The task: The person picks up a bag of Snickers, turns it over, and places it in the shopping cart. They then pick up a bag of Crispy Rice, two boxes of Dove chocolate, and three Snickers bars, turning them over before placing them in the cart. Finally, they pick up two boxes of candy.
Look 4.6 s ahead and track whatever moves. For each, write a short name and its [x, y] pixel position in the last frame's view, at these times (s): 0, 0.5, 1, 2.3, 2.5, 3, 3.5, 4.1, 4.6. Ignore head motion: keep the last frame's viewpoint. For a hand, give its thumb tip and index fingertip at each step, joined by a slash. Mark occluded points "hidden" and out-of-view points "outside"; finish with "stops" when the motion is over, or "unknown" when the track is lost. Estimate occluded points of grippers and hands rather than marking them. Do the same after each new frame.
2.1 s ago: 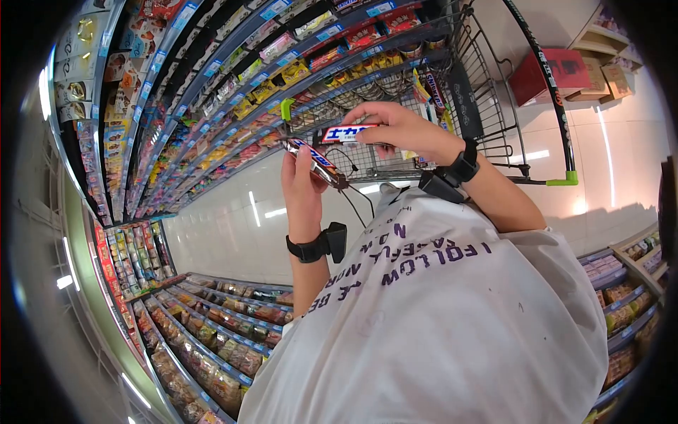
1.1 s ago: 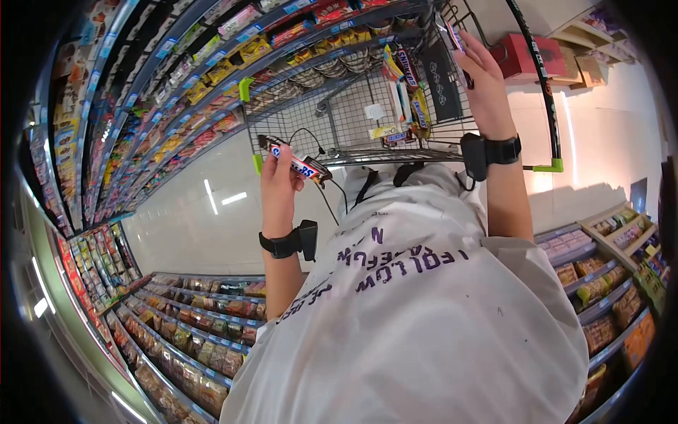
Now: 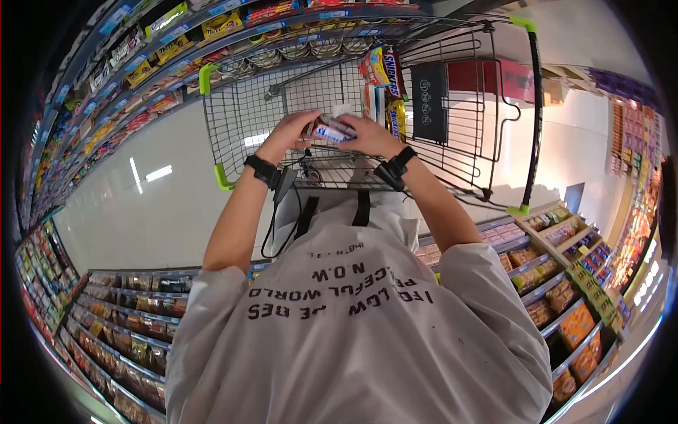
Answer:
brown Snickers bar: [337, 126] [337, 139] [334, 132] [353, 105] stops
brown Snickers bar: [326, 134] [333, 135] [329, 130] [345, 106] stops
wire shopping cart with green corners: [360, 111] [360, 111] [360, 111] [357, 106] [357, 115] [365, 118] [341, 133] [281, 145] [243, 141]
left hand: [316, 110]/[320, 123] [349, 109]/[340, 106] [349, 110]/[346, 107] [234, 139]/[241, 140] [251, 182]/[251, 180] [260, 194]/[252, 187] [229, 211]/[229, 204] [148, 272]/[149, 269] [156, 277]/[157, 276]
right hand: [338, 148]/[338, 121] [347, 127]/[352, 120] [361, 125]/[365, 103] [398, 188]/[400, 180] [398, 197]/[401, 188] [399, 190]/[403, 187] [372, 215]/[376, 211] [312, 224]/[319, 217] [257, 230]/[257, 219]

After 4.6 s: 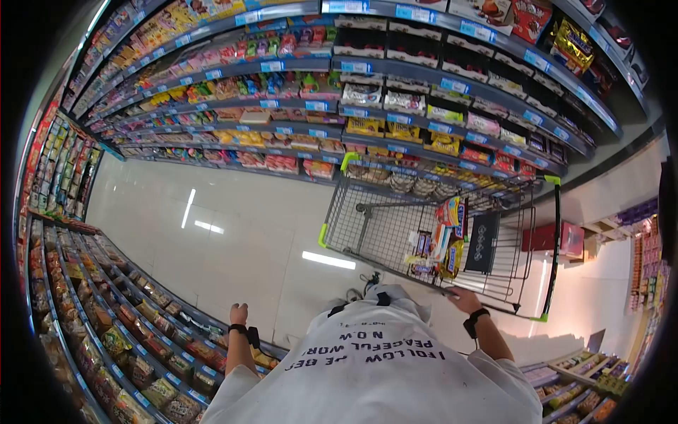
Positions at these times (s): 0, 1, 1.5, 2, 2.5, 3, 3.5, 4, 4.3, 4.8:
wire shopping cart with green corners: [436, 233] [394, 211] [385, 210] stops
clear pyramid box of red candy: hidden [241, 50] [241, 50] [241, 50] [241, 50] [240, 51] [236, 48] [228, 45] [237, 59] [234, 78]
clear pyramid box of red candy: hidden [285, 44] [285, 44] [285, 44] [285, 44] [285, 44] [285, 43] [278, 38] [259, 52] [249, 76]
left hand: [243, 305]/[240, 304] [255, 190]/[259, 191] [219, 114]/[224, 112] [236, 47]/[235, 38] [233, 51]/[232, 43] [232, 50]/[233, 43] [229, 48]/[228, 43] [222, 45]/[218, 43] [223, 55]/[226, 51] [226, 82]/[224, 68]
right hand: [448, 296]/[447, 289] [379, 266]/[368, 257] [323, 133]/[322, 131] [279, 48]/[284, 32] [287, 50]/[299, 37] [296, 48]/[306, 41] [281, 45]/[290, 35] [273, 38]/[283, 28] [254, 50]/[274, 39] [234, 86]/[258, 62]

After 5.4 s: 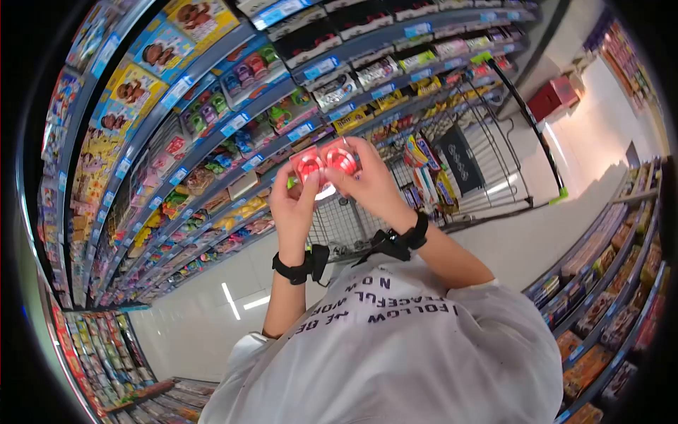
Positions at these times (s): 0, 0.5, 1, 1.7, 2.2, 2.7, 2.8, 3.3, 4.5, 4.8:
clear pyramid box of red candy: [308, 166] [343, 176] [342, 166] [382, 168] [360, 163] [341, 154] [346, 158] [354, 178] [369, 176] [376, 186]
clear pyramid box of red candy: [340, 159] [362, 176] [390, 164] [436, 175] [444, 172] [435, 156] [432, 156] [415, 170] [419, 180] [418, 186]
left hand: [314, 174]/[304, 161] [365, 187]/[338, 151] [356, 180]/[334, 148] [377, 185]/[374, 156] [360, 171]/[365, 143] [331, 160]/[350, 147] [334, 159]/[362, 149] [340, 178]/[376, 165] [370, 191]/[368, 161] [384, 218]/[367, 164]
right hand: [330, 172]/[342, 142] [368, 173]/[354, 159] [399, 171]/[387, 147] [433, 186]/[450, 162] [433, 185]/[454, 154] [440, 165]/[445, 137] [434, 172]/[446, 137] [410, 204]/[435, 161] [417, 210]/[427, 162] [413, 216]/[429, 180]

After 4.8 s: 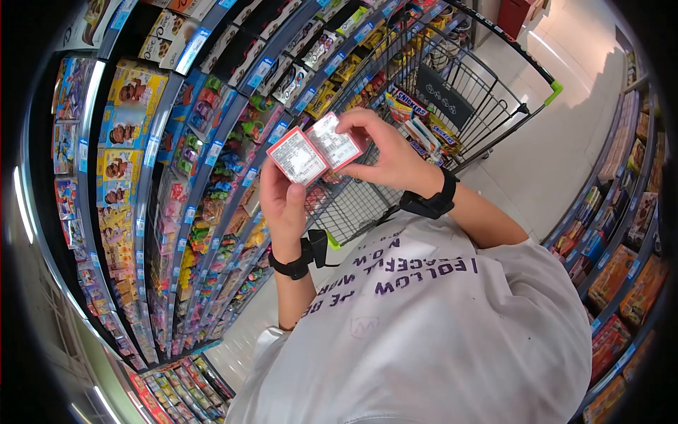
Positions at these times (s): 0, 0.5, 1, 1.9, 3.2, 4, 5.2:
clear pyramid box of red candy: [298, 158] [292, 172] [280, 171] [294, 172] [285, 180] [303, 187] [268, 192]
clear pyramid box of red candy: [336, 140] [339, 152] [336, 152] [329, 153] [345, 148] [352, 167] [288, 186]
left hand: [294, 186]/[281, 142] [281, 191]/[276, 145] [263, 182]/[276, 143] [260, 165]/[282, 142] [262, 178]/[285, 152] [282, 185]/[296, 170] [258, 191]/[273, 186]
right hand: [345, 171]/[339, 129] [343, 181]/[349, 138] [342, 186]/[348, 140] [337, 147]/[324, 127] [345, 142]/[340, 130] [361, 154]/[341, 150] [285, 172]/[284, 178]

